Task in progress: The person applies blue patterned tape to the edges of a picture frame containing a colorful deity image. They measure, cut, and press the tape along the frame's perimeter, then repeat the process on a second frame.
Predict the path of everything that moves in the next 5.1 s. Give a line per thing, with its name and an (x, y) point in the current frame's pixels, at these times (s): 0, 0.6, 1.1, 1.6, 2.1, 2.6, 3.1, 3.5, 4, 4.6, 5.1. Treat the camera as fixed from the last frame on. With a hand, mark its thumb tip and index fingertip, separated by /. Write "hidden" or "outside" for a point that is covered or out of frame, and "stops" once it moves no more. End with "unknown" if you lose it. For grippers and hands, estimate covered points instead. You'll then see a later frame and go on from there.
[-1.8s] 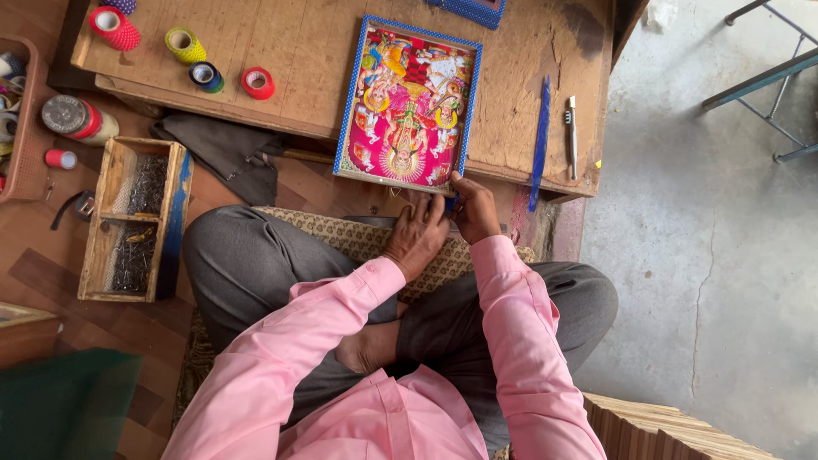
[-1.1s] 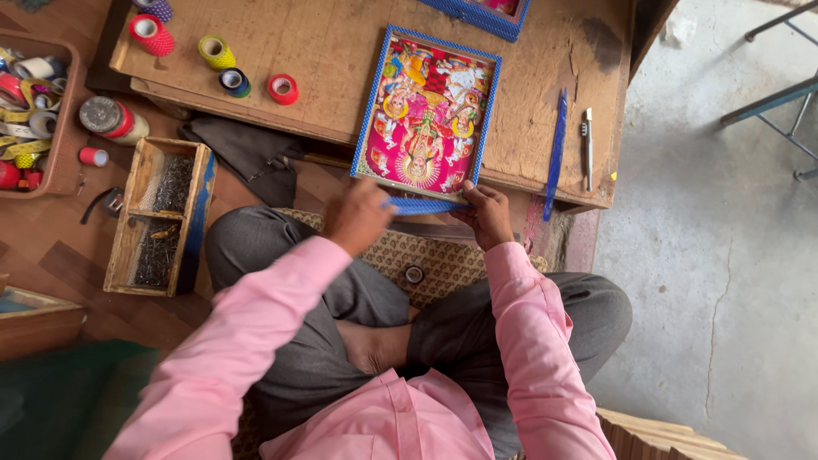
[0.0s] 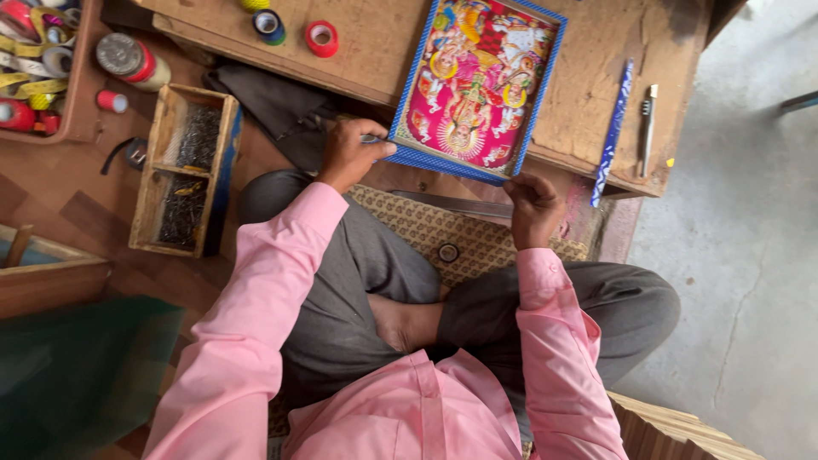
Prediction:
blue dotted tape roll: (371, 139) (372, 139) (381, 152) hidden hidden hidden hidden hidden (399, 172) (381, 112) (364, 57)
long blue blade: (612, 133) (612, 133) (612, 133) (612, 133) (612, 133) (603, 130) (578, 143) (411, 180) (402, 172) (608, 116) (645, 130)
left hand: (391, 148)/(385, 139) (394, 142)/(387, 140) (399, 146)/(390, 148) (401, 152)/(398, 159) (411, 154)/(406, 161) (411, 153)/(408, 154) (412, 155)/(412, 157) (411, 157)/(413, 157) (407, 156)/(418, 157) (373, 54)/(379, 3) (437, 123)/(429, 143)
right hand: (507, 183)/(516, 176) (513, 179)/(519, 176) (524, 171)/(530, 163) (479, 145)/(513, 152) (469, 177)/(466, 174) (583, 155)/(590, 154) (536, 186)/(549, 165) (418, 227)/(428, 191) (412, 217)/(422, 182) (577, 155)/(597, 141) (413, 153)/(437, 132)

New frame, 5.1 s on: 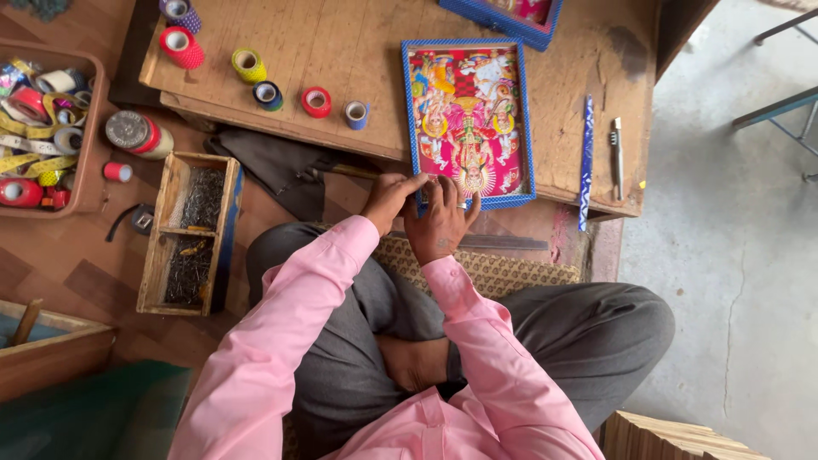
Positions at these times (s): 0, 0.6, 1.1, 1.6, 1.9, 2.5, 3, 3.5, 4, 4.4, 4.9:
blue-edged deity picture frame: (468, 124) (541, 155) (525, 182) (465, 202) (485, 209) (500, 205) (485, 211) (458, 210) (440, 206) (466, 204) (462, 197)
left hand: (429, 169)/(423, 187) (531, 218)/(536, 228) (478, 171)/(451, 114) (426, 201)/(393, 161) (498, 204)/(490, 173) (507, 179)/(488, 181) (500, 179)/(487, 182) (420, 180)/(404, 176) (396, 171)/(400, 179) (397, 175)/(398, 181) (397, 168)/(399, 175)
right hand: (410, 197)/(431, 177) (564, 208)/(550, 212) (608, 208)/(619, 188) (532, 197)/(537, 186) (546, 190)/(544, 190) (547, 179)/(548, 190) (524, 205)/(537, 194) (479, 199)/(488, 188) (460, 196)/(466, 182) (430, 203)/(419, 191) (534, 193)/(536, 182)

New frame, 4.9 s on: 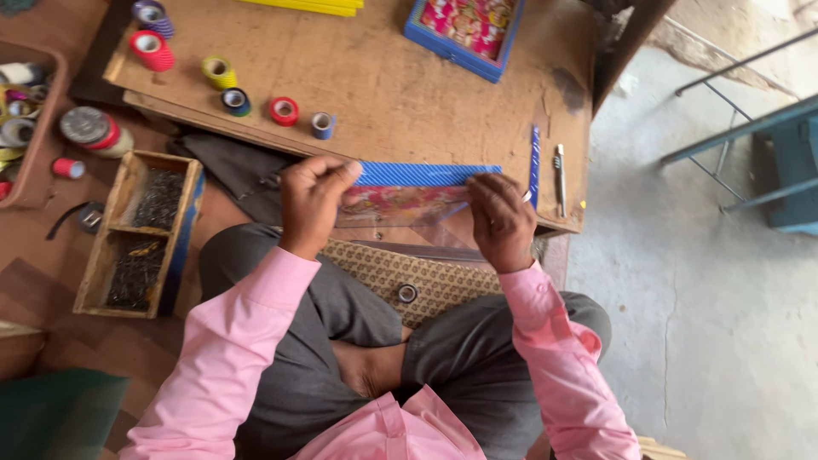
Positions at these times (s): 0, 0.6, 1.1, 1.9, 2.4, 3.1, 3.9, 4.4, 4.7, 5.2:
blue-edged deity picture frame: (415, 195) (412, 190) (418, 214) (413, 221) (411, 222) (412, 228) (415, 216) stops
long blue blade: (534, 174) (533, 183) (457, 196) (432, 206) (427, 206) (422, 207) (547, 178) (540, 173) stops
left hand: (356, 165)/(358, 172) (352, 157)/(356, 163) (356, 201)/(359, 211) (355, 210)/(358, 221) (355, 211)/(358, 221) (355, 219)/(358, 227) (356, 202)/(361, 209) (355, 184)/(360, 192) stops
right hand: (480, 194)/(481, 183) (529, 198)/(528, 203) (488, 257)/(488, 223) (456, 253)/(455, 227) (432, 264)/(434, 247) (416, 254)/(416, 247) (537, 183)/(554, 174) (450, 174)/(451, 145) (382, 188)/(397, 191) (391, 174)/(402, 170)

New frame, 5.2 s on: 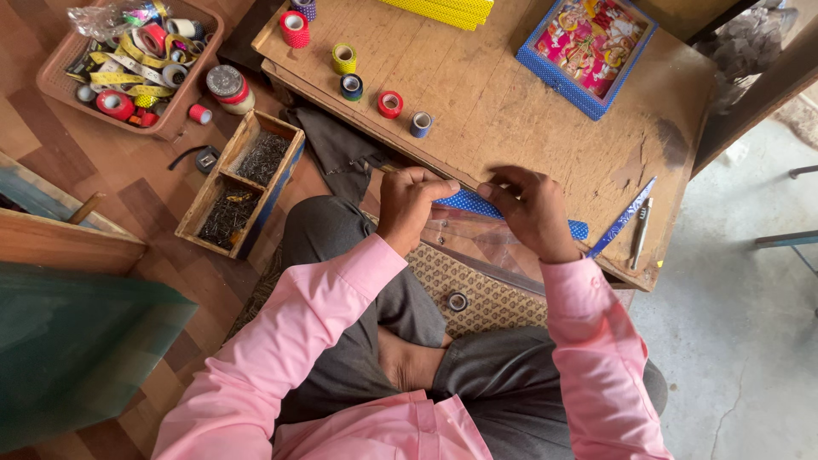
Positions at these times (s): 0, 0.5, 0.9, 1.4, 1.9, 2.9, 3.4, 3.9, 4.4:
blue-edged deity picture frame: (492, 224) (490, 218) (495, 214) (518, 220) (513, 226) (512, 213) stops
left hand: (452, 182)/(449, 191) (446, 181)/(438, 170) (459, 199)/(463, 171) (527, 230)/(536, 171) (549, 207)/(529, 204) (500, 202)/(499, 185) (502, 199)/(500, 190) (503, 194)/(503, 187) (501, 191)/(504, 185)
right hand: (486, 181)/(496, 179) (463, 206)/(467, 190) (470, 208)/(478, 177) (585, 220)/(574, 218) (580, 214)/(574, 213) (539, 212)/(538, 194) (552, 216)/(558, 201) (558, 206)/(573, 198) (585, 198)/(583, 193)

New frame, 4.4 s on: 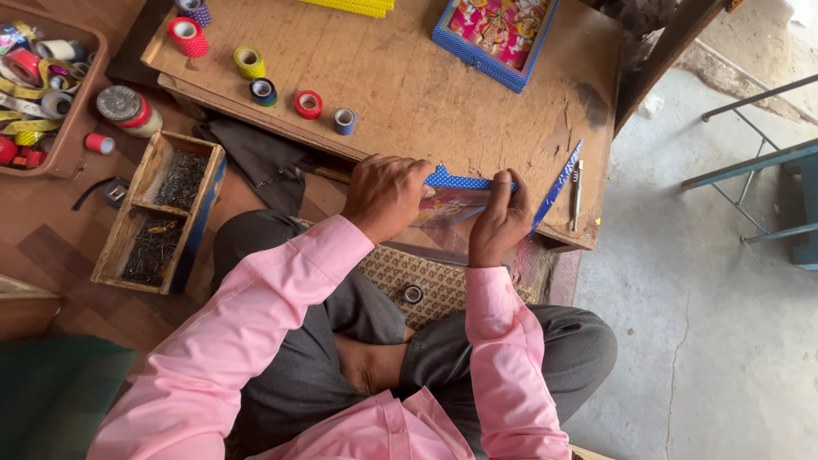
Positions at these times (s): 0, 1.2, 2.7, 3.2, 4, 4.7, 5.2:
blue-edged deity picture frame: (442, 197) (433, 194) (419, 205) (422, 209) (426, 213) stops
left hand: (424, 179)/(426, 173) (432, 191)/(439, 165) (441, 169)/(429, 173) (438, 171)/(422, 180) (436, 176)/(424, 180) (440, 186)/(440, 181) (447, 185)/(440, 181)
right hand: (508, 173)/(507, 168) (392, 237)/(403, 226) (432, 199)/(449, 175) (435, 200)/(443, 187) (437, 201)/(442, 193) (439, 202)/(458, 194) (439, 208)/(443, 198)

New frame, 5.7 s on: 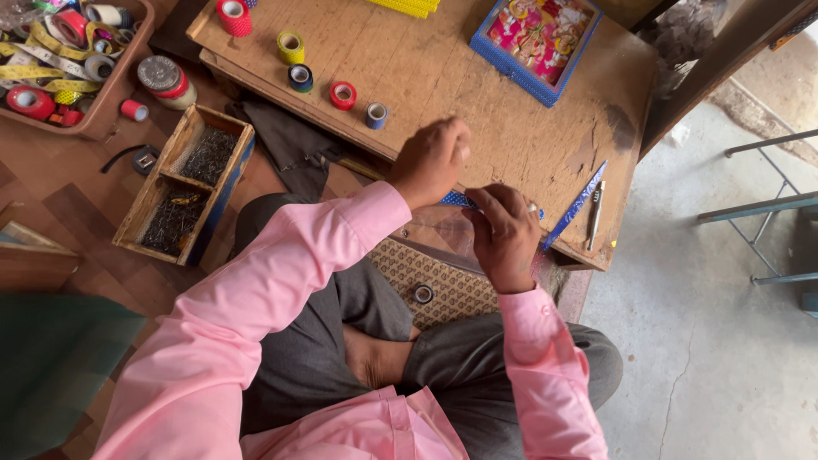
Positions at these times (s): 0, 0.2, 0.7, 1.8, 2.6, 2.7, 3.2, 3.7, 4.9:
blue-edged deity picture frame: (454, 215) (459, 215) (466, 208) (454, 200) (508, 183) (507, 185) (484, 162) (471, 147) (477, 162)
blue dotted tape roll: (376, 115) (376, 115) (376, 115) (376, 115) (376, 115) (376, 115) (379, 101) (374, 63) hidden
left hand: (465, 147)/(460, 148) (465, 166)/(461, 159) (461, 203)/(460, 185) (407, 179)/(420, 149) (436, 220)/(431, 206) (426, 209)/(412, 185) (378, 112)/(382, 106) (395, 106)/(387, 80) (430, 267)/(428, 265)
right hand: (465, 207)/(470, 192) (466, 211)/(470, 192) (477, 198)/(500, 164) (514, 196)/(519, 181) (603, 213)/(595, 216) (600, 216)/(588, 216) (564, 198)/(553, 199) (547, 186)/(551, 181) (493, 256)/(492, 249)

